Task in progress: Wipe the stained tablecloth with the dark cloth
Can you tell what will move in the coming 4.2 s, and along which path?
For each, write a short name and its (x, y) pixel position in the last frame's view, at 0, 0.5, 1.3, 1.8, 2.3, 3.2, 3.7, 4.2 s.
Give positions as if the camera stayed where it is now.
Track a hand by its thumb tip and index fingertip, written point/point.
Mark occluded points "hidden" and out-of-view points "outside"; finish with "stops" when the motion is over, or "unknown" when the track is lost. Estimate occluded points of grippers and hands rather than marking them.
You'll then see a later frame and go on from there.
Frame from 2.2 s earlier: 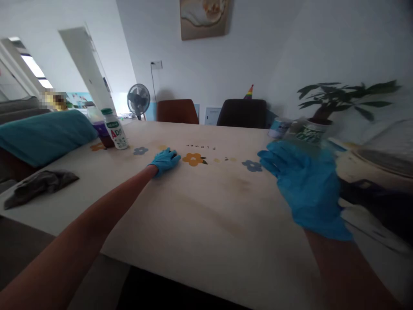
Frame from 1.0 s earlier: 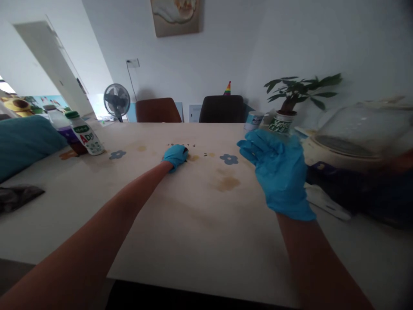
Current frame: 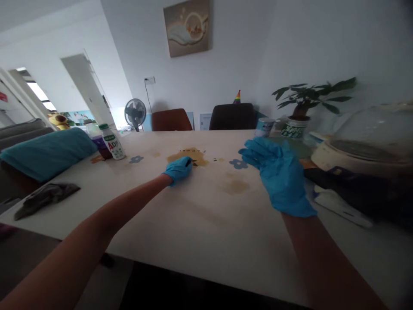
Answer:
small black cloth: (188, 162) (232, 232) (192, 163) (286, 220) (205, 167) (238, 172) (245, 163) (258, 171)
left hand: (190, 163)/(190, 167) (236, 237)/(243, 225) (192, 164)/(195, 167) (287, 223)/(289, 218) (203, 166)/(204, 171) (247, 174)/(248, 175) (242, 164)/(239, 169) (282, 172)/(282, 174)
right hand: (288, 136)/(259, 141) (281, 136)/(252, 142) (289, 138)/(266, 140) (326, 131)/(286, 135) (317, 132)/(277, 137) (322, 132)/(286, 137) (352, 131)/(309, 132) (345, 133)/(303, 133)

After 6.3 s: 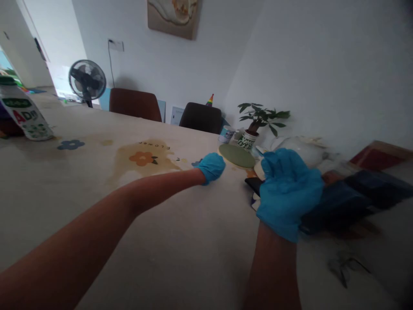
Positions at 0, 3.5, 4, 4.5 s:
small black cloth: hidden (130, 172) (129, 222) (143, 196)
left hand: (218, 164)/(216, 168) (133, 174)/(136, 170) (121, 236)/(138, 225) (138, 205)/(150, 197)

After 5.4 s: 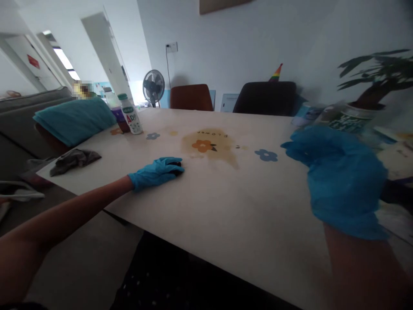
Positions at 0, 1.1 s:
small black cloth: (177, 169) (253, 180)
left hand: (176, 174)/(182, 171) (250, 186)/(256, 183)
right hand: (329, 138)/(311, 133) (345, 137)/(324, 132)

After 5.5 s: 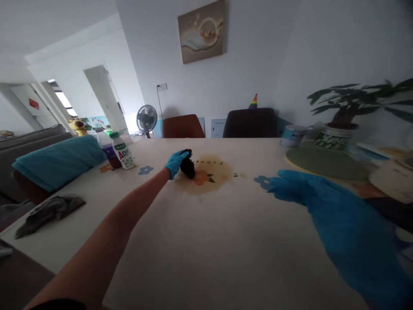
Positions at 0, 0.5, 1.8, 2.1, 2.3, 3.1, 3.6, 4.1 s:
small black cloth: (187, 167) (164, 182) (242, 190) (246, 186) (228, 190) (196, 188) (273, 200) (194, 175)
left hand: (190, 152)/(192, 150) (170, 165)/(171, 164) (241, 192)/(245, 186) (247, 189)/(248, 188) (228, 194)/(230, 192) (199, 193)/(200, 184) (275, 205)/(279, 192) (196, 178)/(197, 173)

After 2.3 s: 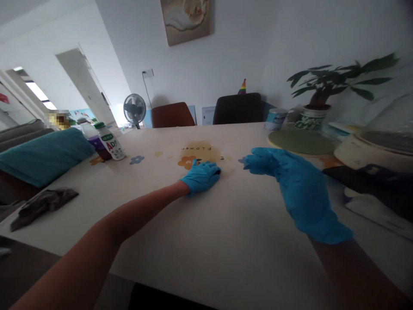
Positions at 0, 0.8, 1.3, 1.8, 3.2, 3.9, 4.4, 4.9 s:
small black cloth: (217, 172) (188, 173) (256, 177) (186, 161) (243, 174) (146, 167) (163, 185) (252, 188)
left hand: (216, 176)/(219, 174) (190, 177)/(191, 170) (257, 181)/(262, 170) (187, 163)/(188, 160) (243, 177)/(246, 177) (154, 154)/(151, 160) (164, 177)/(168, 172) (255, 194)/(253, 189)

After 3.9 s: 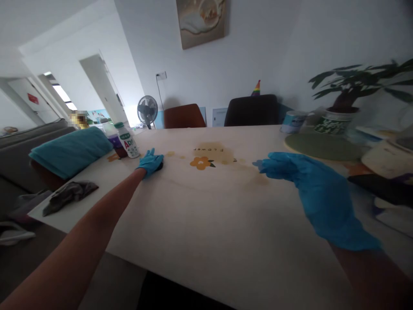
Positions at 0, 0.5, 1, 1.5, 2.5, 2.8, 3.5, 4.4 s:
small black cloth: (159, 165) (174, 184) (266, 193) (244, 212) (236, 248) (271, 207) (226, 210) (171, 178)
left hand: (167, 153)/(163, 159) (176, 176)/(179, 171) (270, 199)/(267, 194) (240, 220)/(252, 216) (234, 277)/(252, 255) (277, 220)/(287, 211) (226, 216)/(236, 211) (171, 180)/(176, 177)
right hand: (286, 161)/(268, 164) (284, 158)/(267, 156) (291, 157)/(275, 154) (289, 157)/(276, 155) (284, 151)/(273, 155) (288, 152)/(277, 155) (284, 155)/(273, 158) (194, 201)/(188, 189)

